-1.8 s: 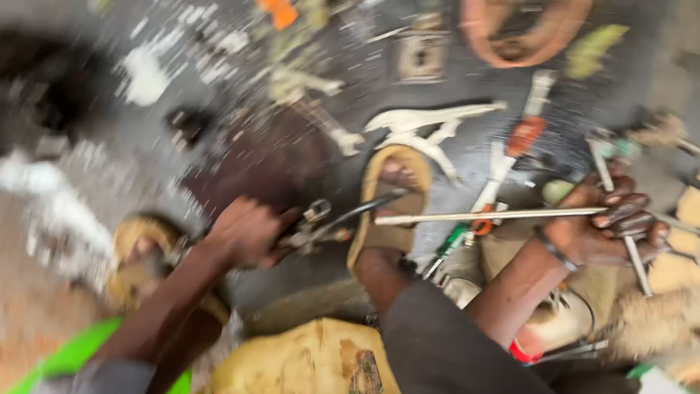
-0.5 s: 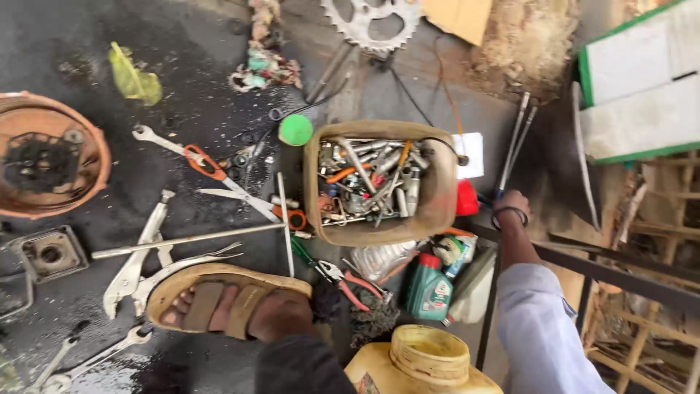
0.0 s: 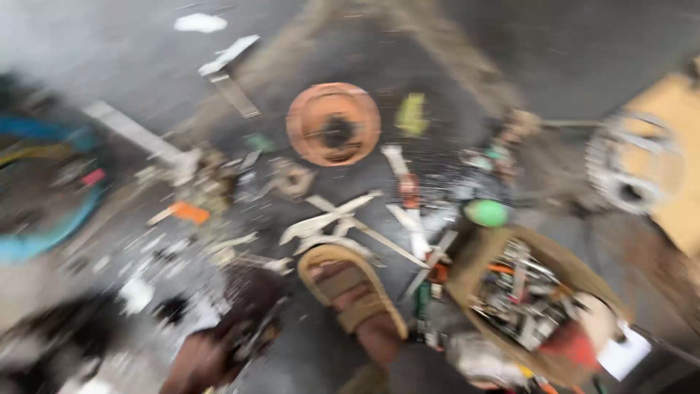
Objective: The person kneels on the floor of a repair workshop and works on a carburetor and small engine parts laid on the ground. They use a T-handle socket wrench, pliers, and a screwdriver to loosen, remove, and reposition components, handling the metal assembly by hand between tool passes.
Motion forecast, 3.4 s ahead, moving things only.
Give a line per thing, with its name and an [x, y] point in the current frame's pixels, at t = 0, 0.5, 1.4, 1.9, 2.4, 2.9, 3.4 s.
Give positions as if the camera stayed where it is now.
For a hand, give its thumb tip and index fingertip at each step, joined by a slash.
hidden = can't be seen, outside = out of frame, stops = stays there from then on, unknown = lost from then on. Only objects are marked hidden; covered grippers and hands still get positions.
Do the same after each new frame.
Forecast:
metal engine assembly with black and orange hoses: [247, 341] [239, 357] [221, 362] [224, 359] [222, 359] [230, 355] [216, 342]
blue T-handle socket wrench: [589, 296] [422, 260] [402, 244] [450, 225] [385, 245] [382, 246] [370, 244]
left hand: [246, 371]/[244, 344] [244, 364]/[235, 337] [235, 365]/[236, 332] [236, 363]/[236, 338] [235, 361]/[229, 344] [239, 347]/[233, 341] [227, 366]/[227, 336]
right hand: [670, 314]/[666, 318] [469, 200]/[472, 206] [422, 207]/[426, 219] [494, 192]/[509, 214] [402, 208]/[408, 219] [409, 217]/[414, 223] [413, 198]/[414, 204]

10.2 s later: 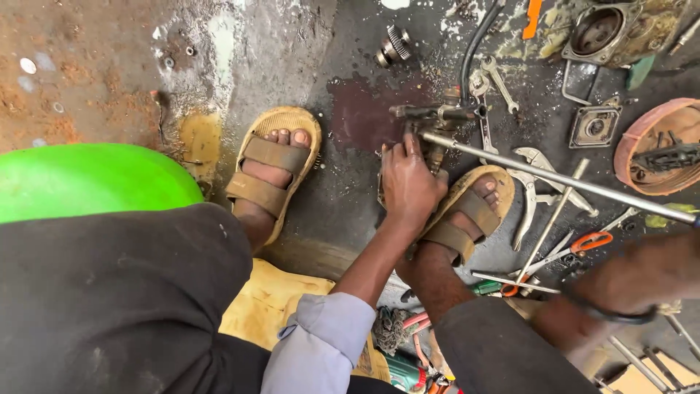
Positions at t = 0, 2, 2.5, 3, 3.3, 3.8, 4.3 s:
blue T-handle socket wrench: hidden hidden hidden hidden [567, 176] [556, 191] [548, 191]
left hand: [442, 172]/[410, 133] [447, 164]/[411, 135] [447, 167]/[409, 138] [439, 156]/[409, 127] [427, 152]/[425, 128] stops

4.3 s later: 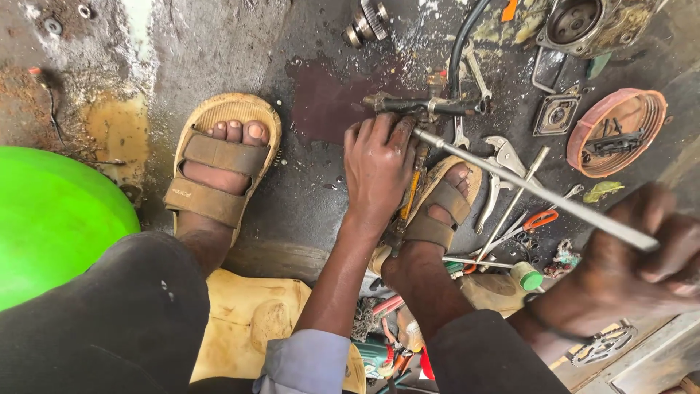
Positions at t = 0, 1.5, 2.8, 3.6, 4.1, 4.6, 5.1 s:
metal engine assembly with black and orange hoses: [410, 162] [411, 167] [428, 175] [472, 172] [470, 175] [472, 179] [451, 171]
blue T-handle socket wrench: [541, 192] [586, 241] [529, 260] [567, 261] stops
left hand: [410, 141]/[409, 117] [415, 140]/[417, 121] [440, 149]/[433, 142] [502, 174]/[506, 165] [528, 231]/[538, 212] [485, 160]/[488, 130] [451, 161]/[461, 120]
right hand: outside/[677, 275] outside/[676, 305] [549, 232]/[538, 234] [543, 77]/[555, 53] [535, 187]/[527, 186] [600, 182]/[605, 180] [632, 162]/[643, 157]

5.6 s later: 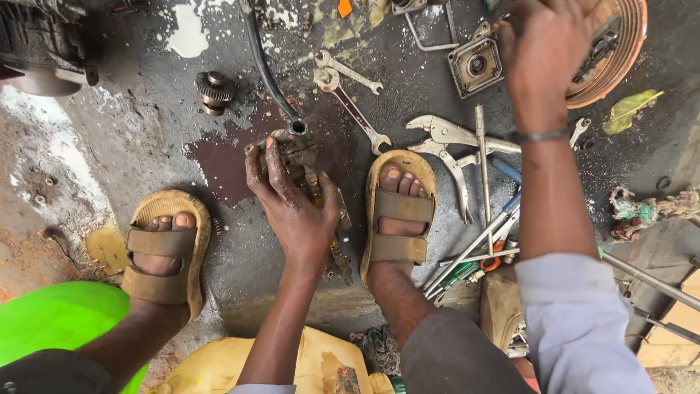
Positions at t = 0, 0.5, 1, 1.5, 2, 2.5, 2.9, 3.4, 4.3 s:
dark metal plate with long bolts: [597, 53] [608, 31] [583, 50] stops
left hand: [320, 174]/[266, 140] [321, 175]/[269, 140] [325, 174]/[258, 155] [295, 158]/[260, 163] [289, 159]/[249, 165] [274, 159]/[265, 156] [270, 160]/[261, 154] [272, 161]/[264, 157] [280, 157]/[271, 151]
right hand: [516, 28]/[521, 19] [518, 54]/[514, 42] [484, 176]/[484, 167] [343, 239]/[362, 215] [348, 248]/[355, 234] [345, 249]/[360, 237] [347, 247]/[361, 234] [345, 244]/[363, 228] [338, 168]/[346, 151]

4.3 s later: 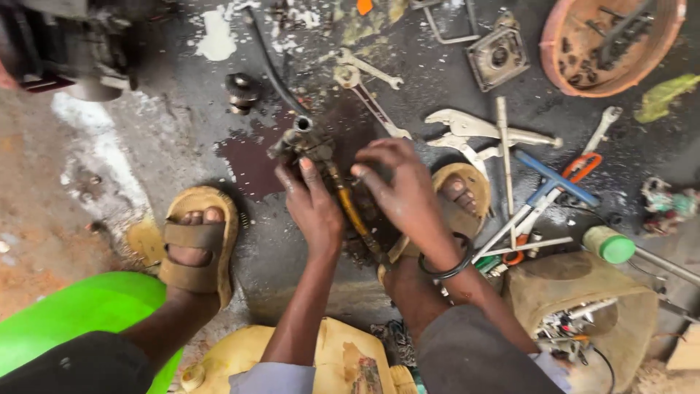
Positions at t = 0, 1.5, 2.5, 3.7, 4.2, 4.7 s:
metal engine assembly with black and orange hoses: [334, 181] [348, 183] [347, 181] [348, 183] [347, 174] [346, 178]
blue T-handle socket wrench: [512, 222] [514, 233] [511, 202] [508, 196] [516, 172] [525, 147]
left hand: [306, 161]/[297, 155] [362, 175]/[329, 148] [360, 181]/[325, 159] [364, 185]/[321, 145] [365, 184]/[320, 143] [361, 180]/[315, 142]
right hand: [363, 170]/[371, 153] [534, 217]/[539, 207] outside/[639, 271] [659, 178]/[619, 165] unknown

